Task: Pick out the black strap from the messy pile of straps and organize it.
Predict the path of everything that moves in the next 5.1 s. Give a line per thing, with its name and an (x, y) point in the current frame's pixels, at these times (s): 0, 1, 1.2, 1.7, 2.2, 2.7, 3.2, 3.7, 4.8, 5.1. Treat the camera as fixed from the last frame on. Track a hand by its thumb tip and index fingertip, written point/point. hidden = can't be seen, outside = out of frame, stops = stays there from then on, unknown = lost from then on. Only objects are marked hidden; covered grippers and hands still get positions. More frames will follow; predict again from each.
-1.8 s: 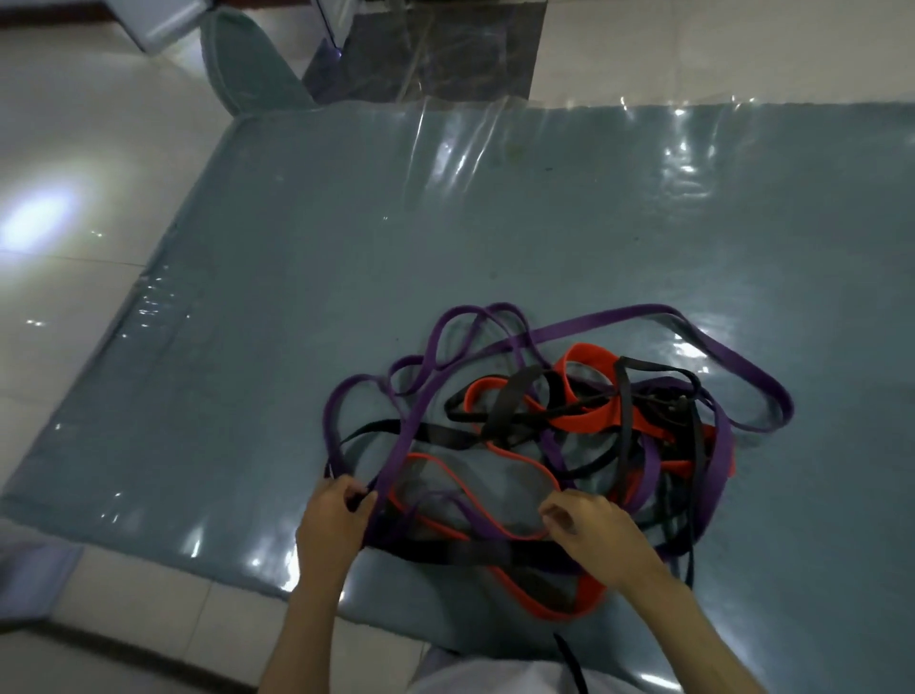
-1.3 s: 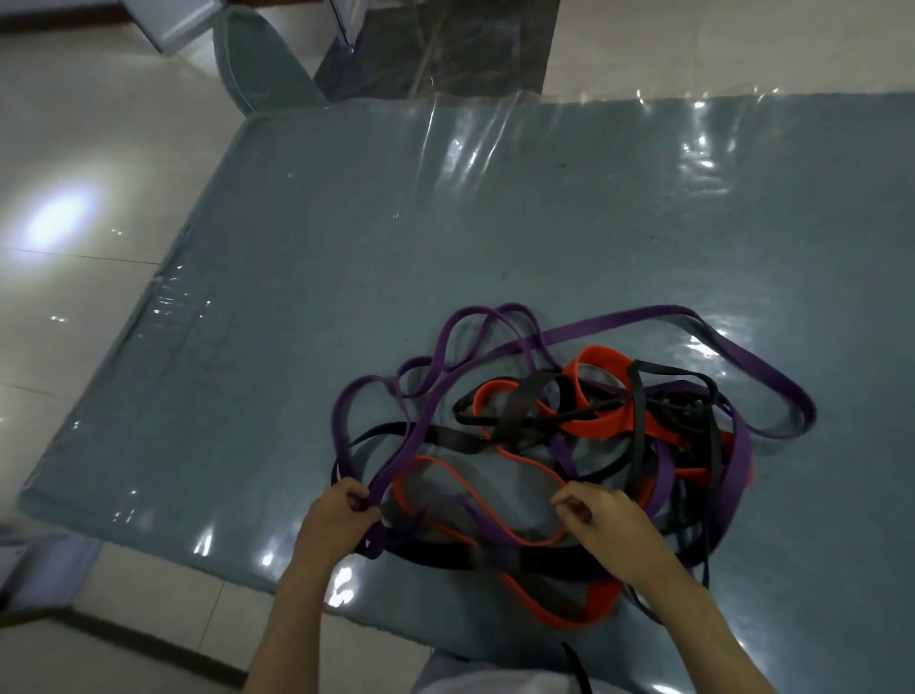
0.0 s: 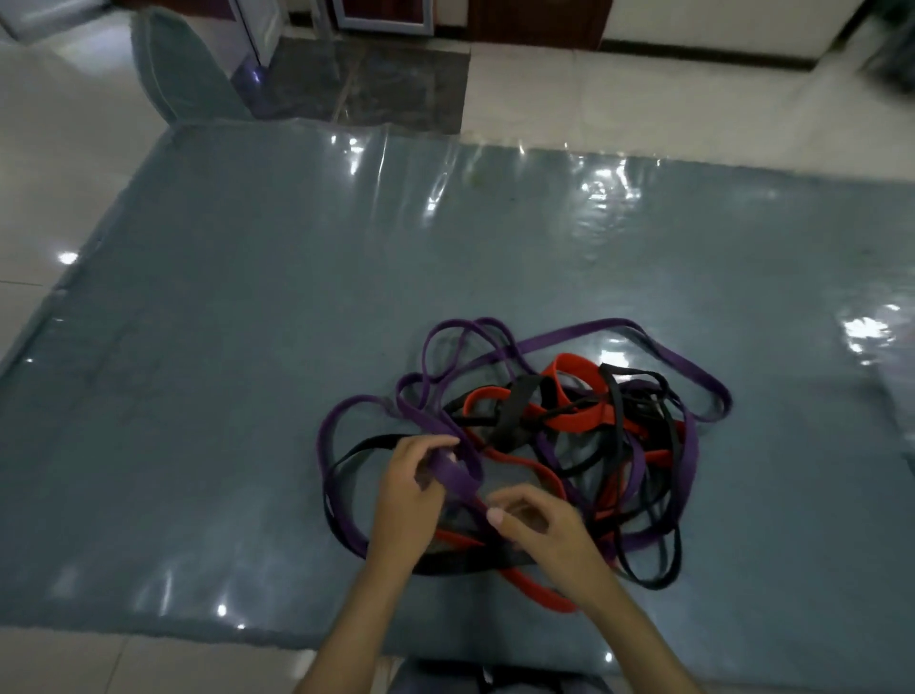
purple strap: (455, 465) (456, 337) (475, 312) (487, 279) (480, 323) (430, 404) (394, 422) (407, 418) (407, 434) (415, 424)
wide black strap: (472, 560) (472, 560) (472, 560) (472, 560) (472, 560) (472, 560) (472, 560) (457, 554) (443, 568) (435, 572)
left hand: (436, 475)/(459, 444) (411, 419)/(410, 391) (404, 420)/(405, 404) (320, 424)/(319, 417) (345, 423)/(342, 397) (457, 431)/(462, 431) (241, 404)/(237, 390) (294, 489)/(281, 485) (378, 496)/(373, 495) (368, 499)/(360, 499)
right hand: (489, 511)/(490, 502) (495, 302)/(501, 294) (526, 269)/(531, 266) (570, 215)/(577, 215) (535, 287)/(538, 274) (443, 483)/(434, 475) (491, 563)/(487, 517) (505, 588)/(500, 537) (512, 579)/(504, 550) (505, 580)/(499, 545)

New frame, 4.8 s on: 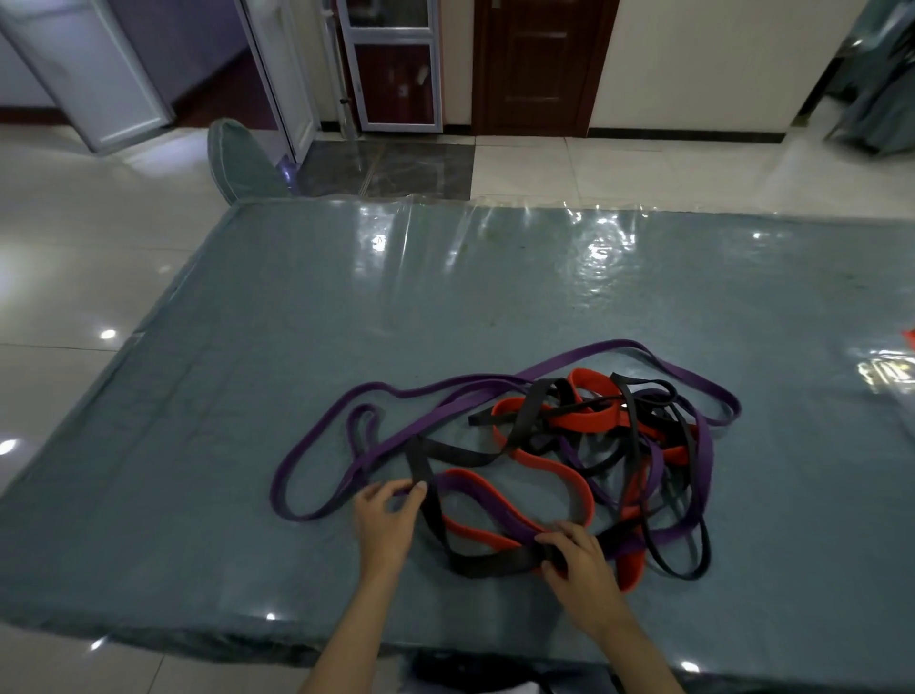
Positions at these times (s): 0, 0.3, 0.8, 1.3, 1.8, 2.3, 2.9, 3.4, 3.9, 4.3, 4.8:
purple strap: (450, 409) (455, 405) (470, 394) (470, 394) (470, 394) (470, 394) (470, 394) (516, 359) (512, 361) (523, 362) (523, 362)
thin black strap: (632, 419) (632, 419) (632, 419) (632, 419) (632, 419) (632, 419) (632, 419) (632, 419) (632, 419) (567, 448) (567, 431)
wide black strap: (479, 565) (472, 567) (474, 568) (472, 503) (463, 461) (475, 476) (474, 429) stops
red strap: (550, 467) (550, 467) (550, 467) (550, 467) (550, 467) (550, 467) (556, 460) (563, 420) (526, 411) (529, 397) (546, 384)
left hand: (420, 484)/(416, 483) (409, 491)/(403, 491) (429, 472)/(390, 468) (391, 478)/(390, 480) (381, 407)/(379, 412) (466, 457)/(428, 442) (527, 474)/(529, 458) (530, 482)/(514, 480) (410, 447)/(406, 443) (457, 451)/(458, 442) (579, 435)/(562, 443)
right hand: (547, 567)/(537, 541) (540, 568)/(531, 537) (543, 571)/(533, 539) (555, 536)/(555, 528) (618, 502)/(611, 491) (552, 494)/(542, 487) (592, 491)/(586, 479) (633, 485)/(648, 446) (633, 467)/(672, 439) (646, 486)/(652, 479) (541, 490)/(535, 487)

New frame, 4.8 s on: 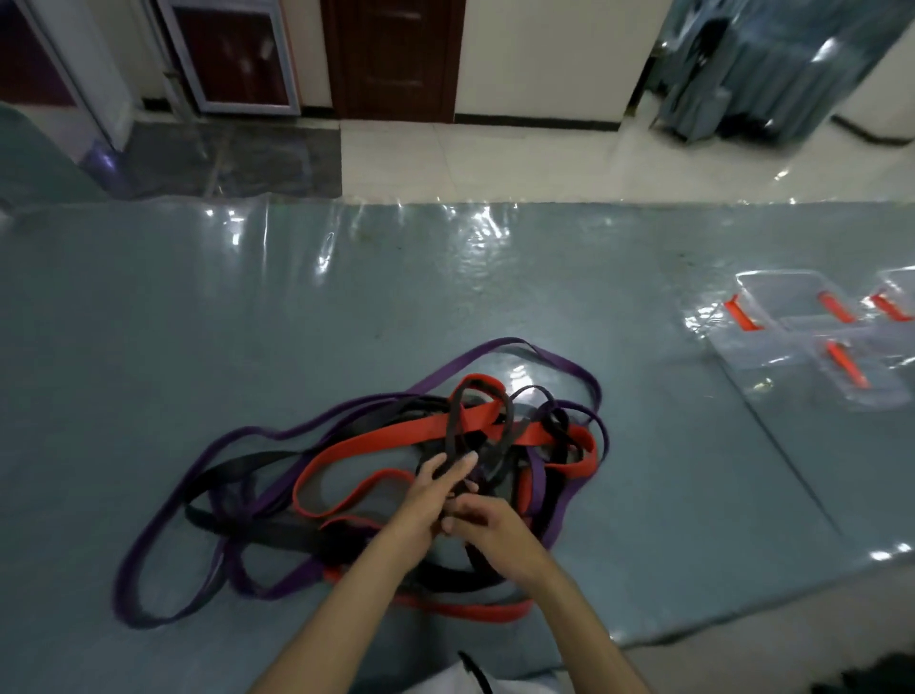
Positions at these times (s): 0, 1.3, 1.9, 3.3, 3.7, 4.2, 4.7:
thin black strap: (465, 458) (425, 455) (407, 443) (461, 431) (468, 417) (463, 430) (434, 432)
red strap: (429, 429) (429, 429) (429, 429) (454, 406) (448, 424) (436, 454) (433, 436)
left hand: (477, 459)/(463, 463) (425, 469)/(423, 464) (392, 458)/(397, 434) (437, 430)/(438, 387) (443, 467)/(442, 444) (452, 510)/(430, 496) (392, 465)/(384, 506)
right hand: (446, 526)/(439, 526) (399, 525)/(397, 518) (435, 458)/(452, 433) (495, 458)/(501, 451) (511, 391)/(513, 385) (511, 393)/(509, 365) (508, 385)/(503, 414)

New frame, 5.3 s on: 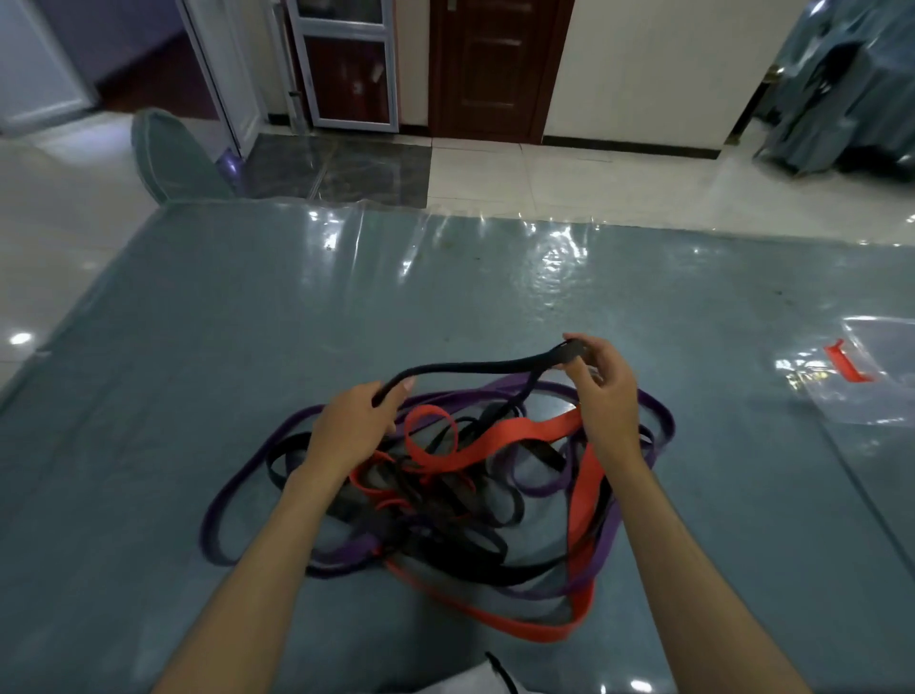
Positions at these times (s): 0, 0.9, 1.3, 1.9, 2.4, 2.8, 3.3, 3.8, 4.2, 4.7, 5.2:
thin black strap: (479, 368) (439, 350) (431, 358) (460, 377) (454, 403) (423, 395) (417, 382) (412, 373) (412, 373) (459, 370) (476, 372)
red strap: (493, 441) (493, 441) (493, 441) (488, 469) (475, 443) (467, 463) (470, 466) (485, 492) (470, 466) (475, 472) (473, 489)
left hand: (410, 376)/(392, 420) (430, 355)/(436, 353) (433, 353)/(417, 347) (443, 456)/(442, 422) (462, 463)/(460, 455) (433, 455)/(419, 436) (402, 398)/(400, 381) (421, 449)/(430, 417) (459, 472)/(453, 423) (466, 458)/(459, 453) (470, 441)/(457, 429)
right hand: (566, 350)/(563, 336) (500, 346)/(496, 341) (490, 447)/(494, 435) (504, 416)/(516, 420) (532, 389)/(528, 377) (454, 435)/(467, 455) (454, 506)/(479, 474) (513, 457)/(513, 451) (476, 422)/(492, 422) (475, 391)/(485, 388) (483, 386)/(487, 382)

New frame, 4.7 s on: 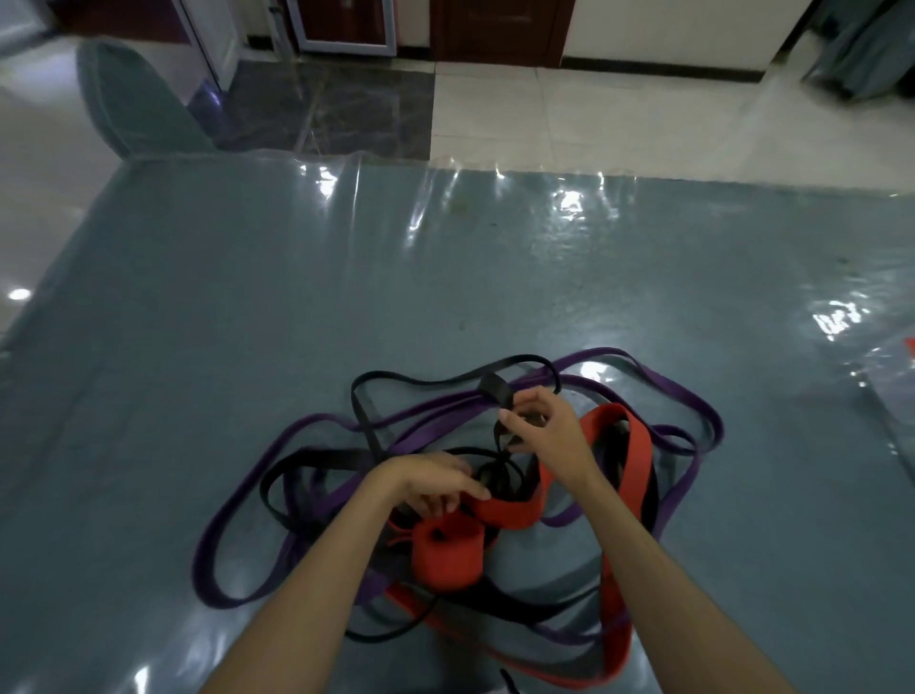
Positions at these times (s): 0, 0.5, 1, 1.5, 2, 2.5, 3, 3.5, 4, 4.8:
thin black strap: (479, 381) (499, 383) (427, 381) (436, 387) (389, 431) (337, 421) (314, 396) (369, 346) (419, 263) (477, 289)
red strap: (500, 512) (500, 534) (500, 534) (500, 534) (500, 534) (495, 542) (513, 568) (496, 525) stops
left hand: (490, 494)/(480, 479) (495, 474)/(478, 457) (395, 370)/(402, 379) (432, 488)/(408, 479) (344, 488)/(334, 485) (311, 432)/(299, 430) (290, 394)/(265, 389) (363, 389)/(358, 356) (369, 313)/(326, 228) (496, 345)/(502, 313)
right hand: (500, 413)/(511, 407) (509, 406)/(514, 401) (507, 469)/(518, 456) (505, 433)/(496, 424) (459, 477)/(468, 435) (537, 524)/(515, 503) (562, 555)/(514, 507) (359, 497)/(391, 368) (465, 277)/(436, 317) (504, 304)/(453, 271)

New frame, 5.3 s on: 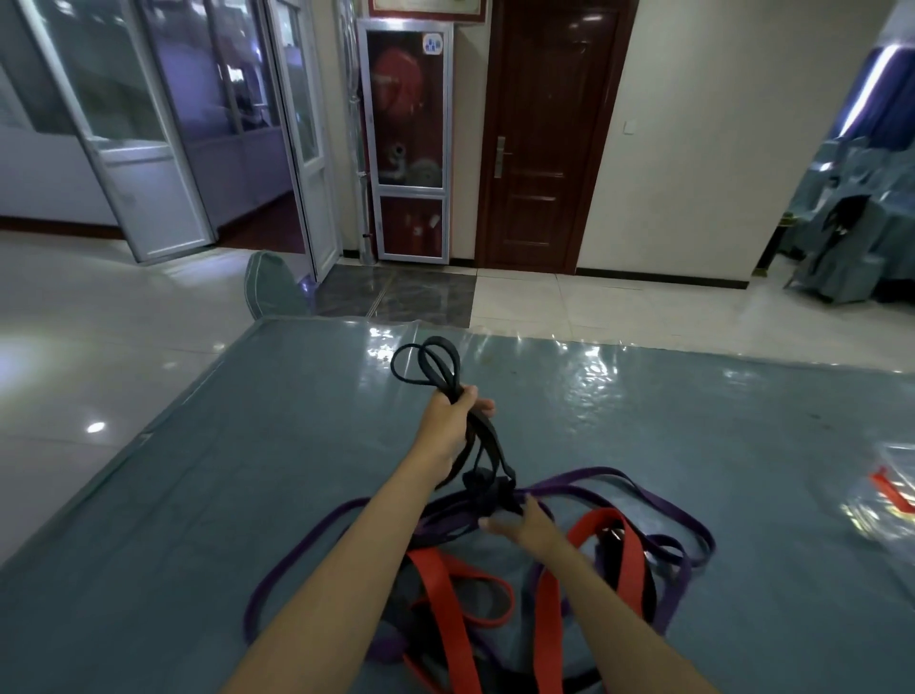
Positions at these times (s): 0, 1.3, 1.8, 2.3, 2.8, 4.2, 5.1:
thin black strap: (465, 408) (407, 420) (413, 374) (377, 388) (244, 419) (280, 548) (280, 548)
wide black strap: (489, 501) (478, 526) (490, 528) (469, 539) (431, 527) (440, 550) (462, 557)
left hand: (469, 389)/(474, 400) (389, 395)/(388, 401) (402, 337)/(406, 339) (373, 320)/(375, 321) (245, 331)/(243, 324) (379, 573)/(362, 574) (451, 582)/(438, 553)
right hand: (479, 526)/(514, 503) (508, 542)/(499, 503) (529, 537)/(521, 532) (529, 545)/(515, 521) (463, 560)/(448, 553) (455, 599)/(460, 580) (480, 585)/(472, 573)

